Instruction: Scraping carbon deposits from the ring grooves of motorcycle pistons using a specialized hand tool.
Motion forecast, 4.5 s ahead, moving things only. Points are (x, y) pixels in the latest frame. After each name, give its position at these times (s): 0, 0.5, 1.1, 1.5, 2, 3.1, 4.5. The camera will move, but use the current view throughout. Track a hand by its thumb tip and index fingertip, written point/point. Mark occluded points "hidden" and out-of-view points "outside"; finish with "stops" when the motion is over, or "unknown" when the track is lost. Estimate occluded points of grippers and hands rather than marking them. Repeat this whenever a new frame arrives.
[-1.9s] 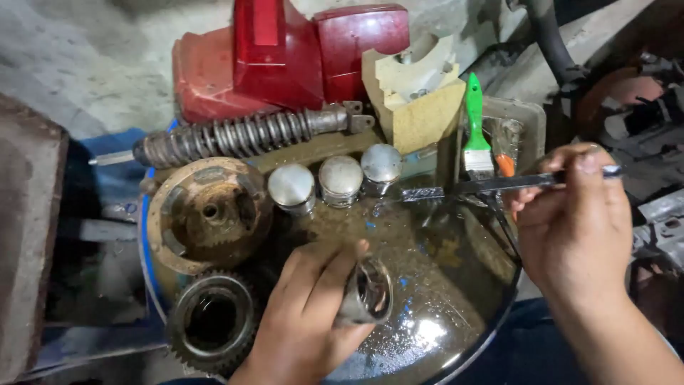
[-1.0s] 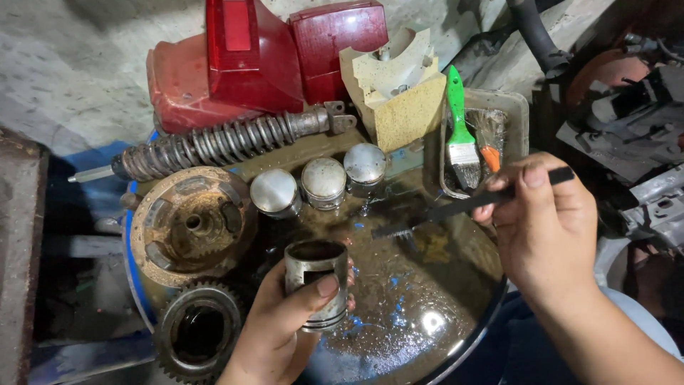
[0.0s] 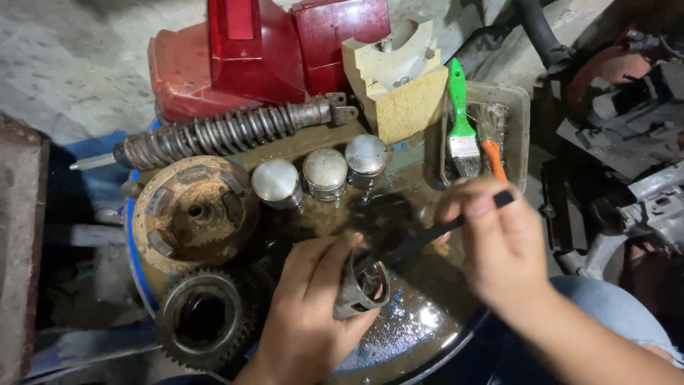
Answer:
metal piston: (359, 284) (364, 284) (362, 286) (360, 286) (351, 280) (337, 256) (365, 263)
thin black wire brush: (433, 233) (427, 227) (421, 239) (434, 237) (442, 230) (416, 226) (460, 286)
left hand: (379, 276)/(352, 238) (364, 297)/(356, 243) (362, 287)/(353, 246) (366, 281)/(349, 244) (363, 282)/(340, 239) (345, 252)/(323, 216) (383, 286)/(354, 221)
right hand: (477, 200)/(452, 216) (454, 196)/(434, 214) (446, 215)/(427, 234) (474, 204)/(452, 223) (496, 191)/(477, 208) (451, 198)/(443, 209) (503, 276)/(453, 276)

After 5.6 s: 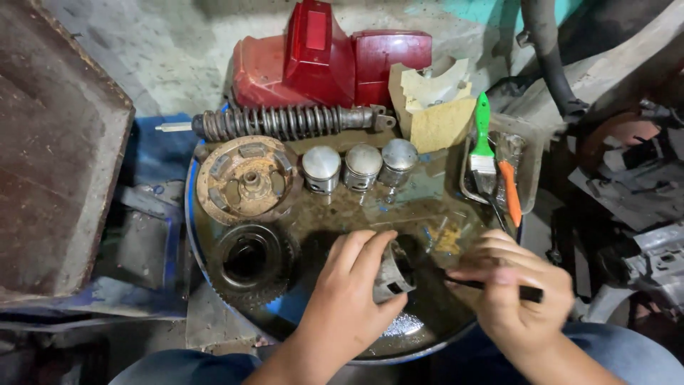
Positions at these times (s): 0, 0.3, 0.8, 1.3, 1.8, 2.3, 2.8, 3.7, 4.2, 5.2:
metal piston: (392, 273) (385, 272) (386, 274) (389, 283) (387, 278) (391, 262) (407, 290) (401, 279) (399, 280) (398, 269)
thin black wire brush: (470, 279) (463, 270) (477, 290) (465, 260) (455, 297) (470, 298) (517, 271) (476, 264) (482, 282) (449, 253)
left hand: (401, 293)/(392, 234) (395, 290)/(385, 234) (395, 296)/(388, 239) (402, 303)/(393, 243) (392, 301)/(389, 241) (393, 282)/(392, 225) (407, 331)/(411, 247) (411, 306)/(410, 241) (414, 302)/(408, 243) (401, 289)/(405, 232)
right hand: (496, 270)/(457, 276) (498, 248)/(455, 268) (502, 287)/(463, 297) (496, 229)/(452, 266) (460, 297)/(426, 293) (484, 301)/(443, 291) (558, 253)/(505, 276) (494, 250)/(451, 271) (487, 277)/(450, 286) (461, 235)/(440, 252)

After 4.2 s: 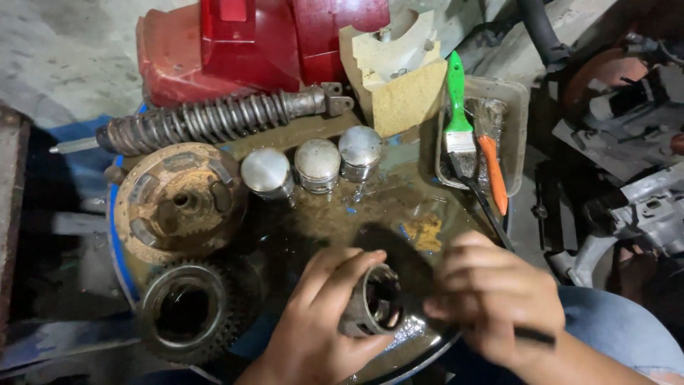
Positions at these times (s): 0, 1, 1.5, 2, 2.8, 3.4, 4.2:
metal piston: (372, 302) (370, 287) (365, 285) (355, 279) (370, 273) (346, 272) (363, 283)
thin black wire brush: (465, 317) (427, 264) (443, 241) (405, 241) (448, 234) (398, 243) (437, 240)
left hand: (392, 322)/(377, 258) (377, 307)/(373, 244) (357, 316)/(359, 244) (350, 296)/(349, 241) (378, 293)/(367, 236) (355, 280)/(336, 233) (354, 304)/(354, 246)
right hand: (471, 318)/(428, 316) (438, 245)/(417, 260) (485, 204)/(459, 222) (420, 216)/(397, 236) (495, 193)/(451, 179) (418, 212)/(395, 201) (479, 196)/(440, 180)

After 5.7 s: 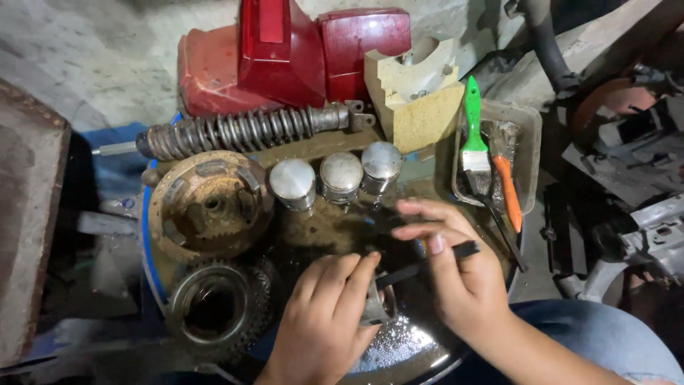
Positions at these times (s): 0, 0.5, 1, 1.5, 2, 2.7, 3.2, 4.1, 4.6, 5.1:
metal piston: (377, 299) (376, 296) (375, 295) (365, 289) (369, 299) (380, 308) (385, 320) stops
thin black wire brush: (421, 267) (455, 252) (428, 267) (435, 281) (459, 267) (458, 281) (452, 291) (475, 283) (456, 293) (454, 307)
left hand: (376, 315)/(374, 257) (376, 321)/(370, 255) (378, 302)/(370, 254) (377, 295)/(362, 249) (395, 316)/(380, 260) (409, 331)/(401, 278) (418, 346)/(406, 285) (413, 347)/(405, 284) (408, 335)/(398, 278) (407, 341)/(406, 284)
right hand: (436, 237)/(397, 237) (494, 216)/(473, 226) (455, 246)/(442, 249) (457, 269)/(430, 271) (488, 246)/(484, 250) (454, 266)/(480, 270) (450, 280)/(462, 277) (486, 271)/(495, 271) (459, 294)/(459, 291) (447, 306)/(470, 301)

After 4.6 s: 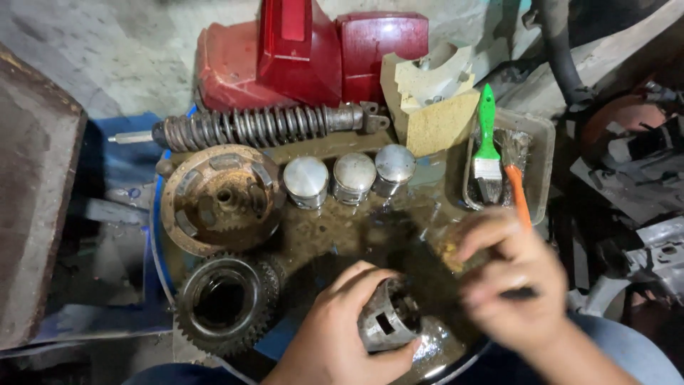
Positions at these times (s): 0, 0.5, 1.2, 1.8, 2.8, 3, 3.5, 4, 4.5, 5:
metal piston: (388, 315) (391, 319) (385, 315) (380, 310) (394, 324) (388, 324) (393, 323) (387, 325) (395, 327) (394, 328)
thin black wire brush: (468, 299) (465, 314) (468, 311) (476, 291) (496, 290) (469, 317) (489, 298) (472, 324) (493, 310) (478, 324)
left hand: (416, 339)/(408, 281) (415, 346)/(415, 289) (415, 342)/(407, 284) (408, 332)/(400, 283) (418, 355)/(417, 293) (408, 352)/(404, 288) (416, 351)/(414, 290) (405, 353)/(397, 282) (414, 357)/(413, 291) (414, 357)/(406, 281)
right hand: (471, 301)/(471, 298) (459, 312)/(481, 308) (473, 308)/(483, 301) (496, 273)/(474, 286) (519, 273)/(504, 280) (452, 318)/(458, 312) (509, 282)/(485, 285) (444, 328)/(461, 323) (515, 300)/(504, 294) (458, 322)/(474, 324)

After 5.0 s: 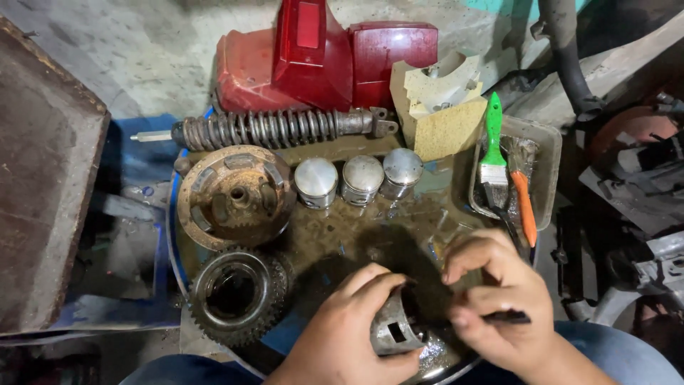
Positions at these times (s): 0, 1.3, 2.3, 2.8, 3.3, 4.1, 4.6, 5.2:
thin black wire brush: (479, 319) (484, 302) (507, 293) (474, 295) (477, 309) (504, 287) (483, 290) (504, 289)
left hand: (415, 351)/(410, 278) (415, 345)/(413, 283) (421, 352)/(423, 287) (417, 352)/(410, 281) (422, 351)/(418, 291) (417, 340)/(415, 280) (413, 341)/(408, 276) (411, 343)/(414, 277)
right hand: (459, 315)/(475, 320) (501, 300)/(493, 298) (543, 267)/(516, 283) (474, 283)/(462, 288) (489, 302)/(471, 300) (543, 262)/(499, 277) (494, 281)/(478, 284) (540, 262)/(508, 274)

